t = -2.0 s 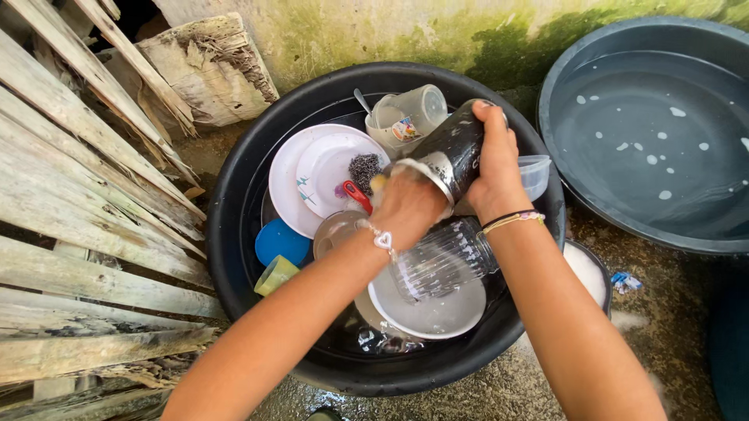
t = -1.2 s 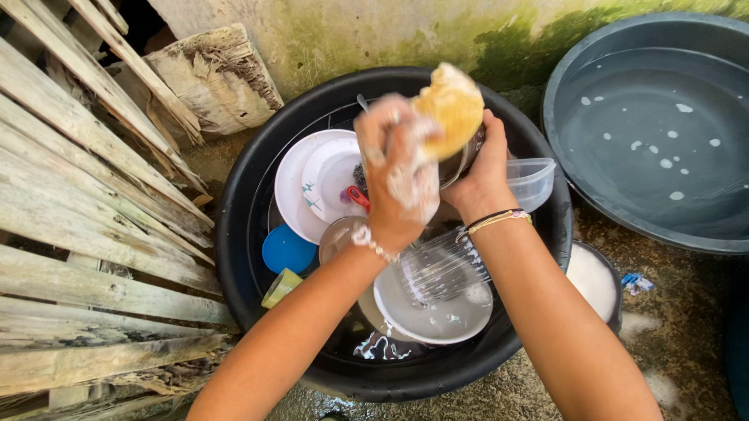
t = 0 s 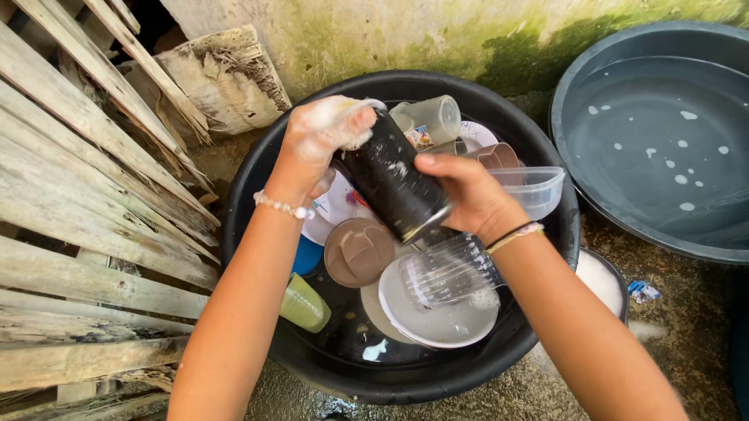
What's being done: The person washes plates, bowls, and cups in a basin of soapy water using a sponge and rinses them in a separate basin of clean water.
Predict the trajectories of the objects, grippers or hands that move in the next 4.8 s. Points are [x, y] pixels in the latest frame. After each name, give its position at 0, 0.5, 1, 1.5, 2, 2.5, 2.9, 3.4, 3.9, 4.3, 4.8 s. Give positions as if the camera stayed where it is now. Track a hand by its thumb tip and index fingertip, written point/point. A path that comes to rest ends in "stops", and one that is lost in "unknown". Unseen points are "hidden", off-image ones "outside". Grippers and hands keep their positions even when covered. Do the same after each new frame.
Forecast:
black metal tumbler: [393, 175] [410, 172] [412, 169] [424, 168] [430, 160] [438, 150] [408, 171] [432, 144] [406, 171] [398, 178] [402, 172]
yellow sponge: [348, 117] [316, 87] [336, 115] [375, 131] [366, 122] [437, 150] [381, 80] [398, 111] [379, 109] [365, 98] [362, 83]
left hand: [364, 112]/[369, 118] [311, 107]/[317, 66] [316, 94]/[330, 92] [341, 133]/[327, 128] [333, 130]/[336, 94] [419, 189]/[427, 175] [393, 104]/[379, 79] [407, 144]/[404, 94] [380, 95]/[394, 108] [395, 124]/[369, 99] [373, 76]/[384, 96]
right hand: [431, 156]/[400, 156] [423, 134]/[389, 152] [423, 131]/[397, 146] [436, 125]/[411, 134] [445, 121]/[423, 130] [466, 122]/[428, 124] [437, 134]/[421, 118] [457, 117]/[432, 103] [437, 119]/[391, 121] [402, 149]/[407, 143] [430, 121]/[374, 144]

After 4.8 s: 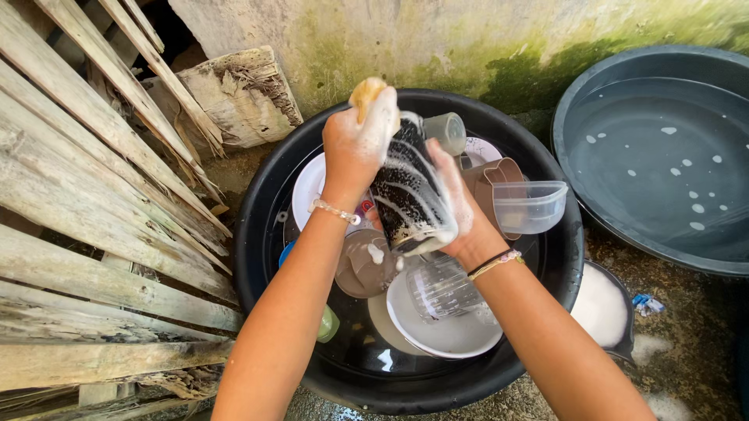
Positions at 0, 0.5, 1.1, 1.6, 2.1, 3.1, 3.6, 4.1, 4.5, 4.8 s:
black metal tumbler: [412, 187] [432, 151] [409, 197] [457, 153] [449, 152] [459, 236] [462, 248] [478, 241] [475, 253] [484, 243]
yellow sponge: [373, 103] [409, 163] [369, 113] [424, 178] [388, 202] hidden hidden hidden hidden hidden
left hand: [385, 96]/[394, 115] [429, 172]/[405, 145] [381, 111]/[387, 129] [429, 187]/[430, 185] [379, 183]/[384, 171] [436, 253]/[442, 246] [466, 263]/[467, 245] [469, 263]/[469, 250] [471, 300]/[469, 280] [453, 269]/[462, 259]
right hand: [439, 139]/[386, 160] [438, 144]/[413, 156] [429, 152]/[378, 174] [457, 137]/[437, 137] [417, 158]/[465, 121] [447, 273]/[425, 203] [457, 274]/[425, 223] [473, 273]/[462, 203] [478, 289]/[454, 215] [480, 274]/[454, 204]

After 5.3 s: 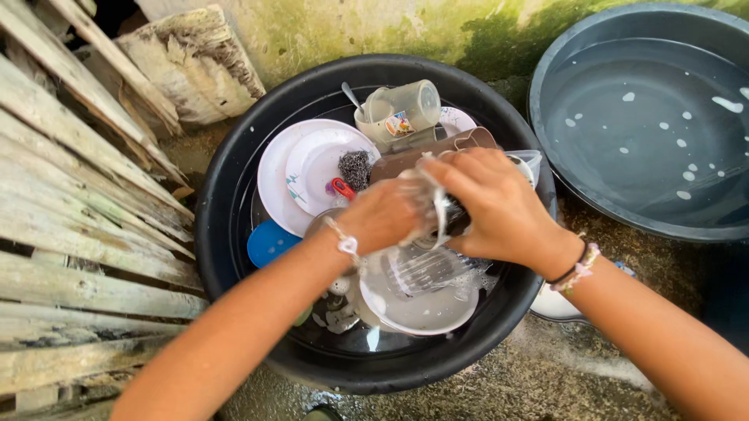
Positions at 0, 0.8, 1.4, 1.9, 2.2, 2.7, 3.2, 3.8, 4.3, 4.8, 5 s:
black metal tumbler: [454, 205] [467, 176] [459, 175] [460, 186] [470, 191] [456, 199] [472, 199] [470, 202] [469, 217] [474, 202] [480, 207]
yellow sponge: hidden [406, 154] [389, 170] [441, 185] [406, 191] [433, 198] [415, 196] hidden hidden hidden hidden
left hand: [422, 229]/[425, 218] [394, 151]/[400, 117] [373, 164]/[372, 118] [435, 183]/[425, 158] [448, 261]/[444, 233] [412, 232]/[434, 193] [421, 260]/[426, 241] [431, 242]/[436, 236] [444, 269]/[447, 253] [457, 273]/[461, 238] [464, 272]/[452, 250]
right hand: [436, 232]/[427, 156] [446, 212]/[473, 131] [447, 218]/[466, 134] [441, 226]/[462, 136] [461, 214]/[436, 157] [458, 237]/[454, 153] [465, 227]/[427, 174] [462, 233]/[420, 190] [465, 246]/[423, 199] [453, 237]/[407, 211] [461, 234]/[432, 187]

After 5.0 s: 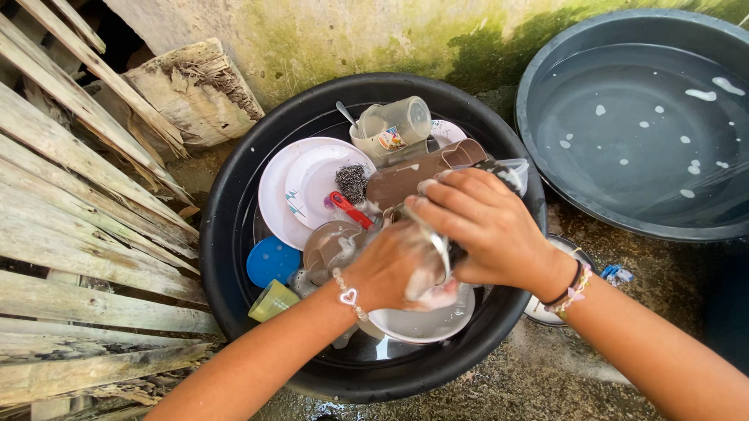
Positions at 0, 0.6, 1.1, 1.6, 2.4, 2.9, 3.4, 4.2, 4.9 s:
black metal tumbler: [459, 220] [450, 237] [434, 226] [423, 182] [428, 218] [421, 205] [458, 172] [435, 199] [425, 195]
yellow sponge: hidden hidden hidden [402, 186] [412, 146] [392, 113] [434, 148] [434, 124] [392, 151]
left hand: [451, 282]/[439, 262] [427, 277]/[433, 260] [402, 251]/[417, 248] [410, 216]/[412, 200] [427, 155]/[425, 120] [403, 84]/[396, 88] [425, 143]/[424, 128] [438, 120]/[432, 113] [411, 156]/[433, 145]
right hand: [445, 246]/[411, 203] [448, 270]/[420, 194] [432, 254]/[411, 186] [419, 227]/[434, 135] [415, 207]/[427, 159] [422, 221]/[403, 167] [464, 136]/[435, 136] [444, 183]/[413, 167] [404, 241]/[455, 143]

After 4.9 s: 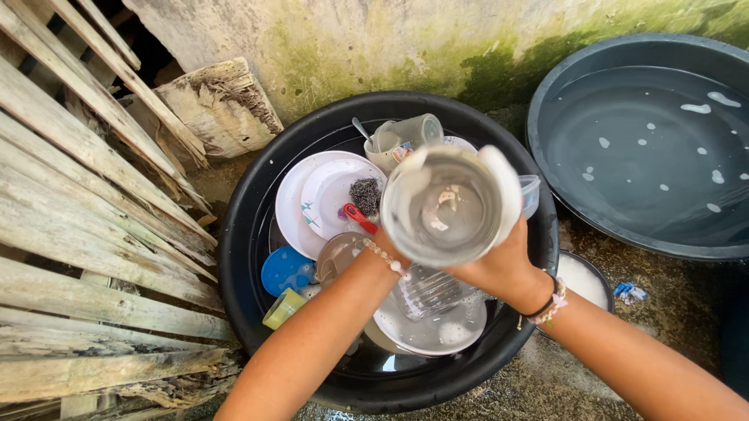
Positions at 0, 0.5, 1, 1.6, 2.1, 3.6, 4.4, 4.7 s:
black metal tumbler: [446, 206] [450, 217] [477, 211] [483, 213] [495, 226] [530, 216] [684, 123] [676, 139]
yellow sponge: [414, 164] [392, 177] [443, 216] hidden hidden hidden [494, 198] [508, 212]
left hand: [432, 168]/[454, 159] [378, 177]/[379, 165] [438, 250]/[449, 224] [458, 262]/[465, 247] [461, 260]/[469, 243] [469, 268]/[480, 253] [491, 225]/[489, 192] [504, 239]/[499, 210]
right hand: [424, 249]/[476, 157] [457, 251]/[474, 188] [466, 254]/[466, 182] [462, 256]/[421, 226] [481, 260]/[446, 208] [490, 253]/[447, 206] [604, 181]/[627, 128] [625, 194]/[624, 149]

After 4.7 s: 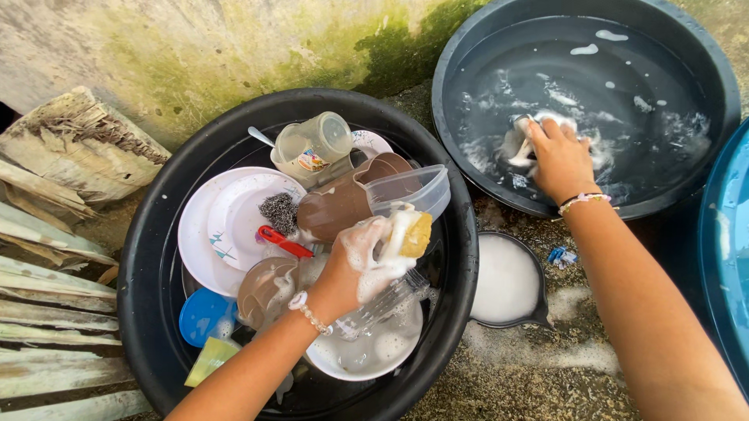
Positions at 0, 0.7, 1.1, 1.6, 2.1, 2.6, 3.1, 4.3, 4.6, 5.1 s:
black metal tumbler: [541, 143] [570, 129] [544, 120] stops
yellow sponge: [410, 234] [536, 281] hidden hidden hidden hidden [530, 267] [232, 262] [248, 257] [261, 258]
round brown lid: [268, 291] [268, 291] [268, 291] [268, 291] [268, 291] [268, 291] [268, 291] [292, 334] [319, 303] [300, 310]
left hand: [411, 264]/[399, 234] [535, 313]/[524, 282] [502, 320]/[500, 305] [502, 293]/[504, 277] [502, 296]/[493, 296] [498, 293]/[497, 278] [543, 276]/[548, 261] [235, 246]/[253, 231] [253, 241]/[266, 233] [269, 239]/[270, 228]
right hand: [537, 169]/[526, 125] [543, 151]/[585, 133] [555, 177]/[578, 171] [560, 170]/[567, 168] [562, 171]/[570, 169] [559, 179]/[568, 174] [549, 171]/[556, 159] [299, 355]/[291, 347] [328, 341]/[323, 333] [315, 351]/[283, 333]

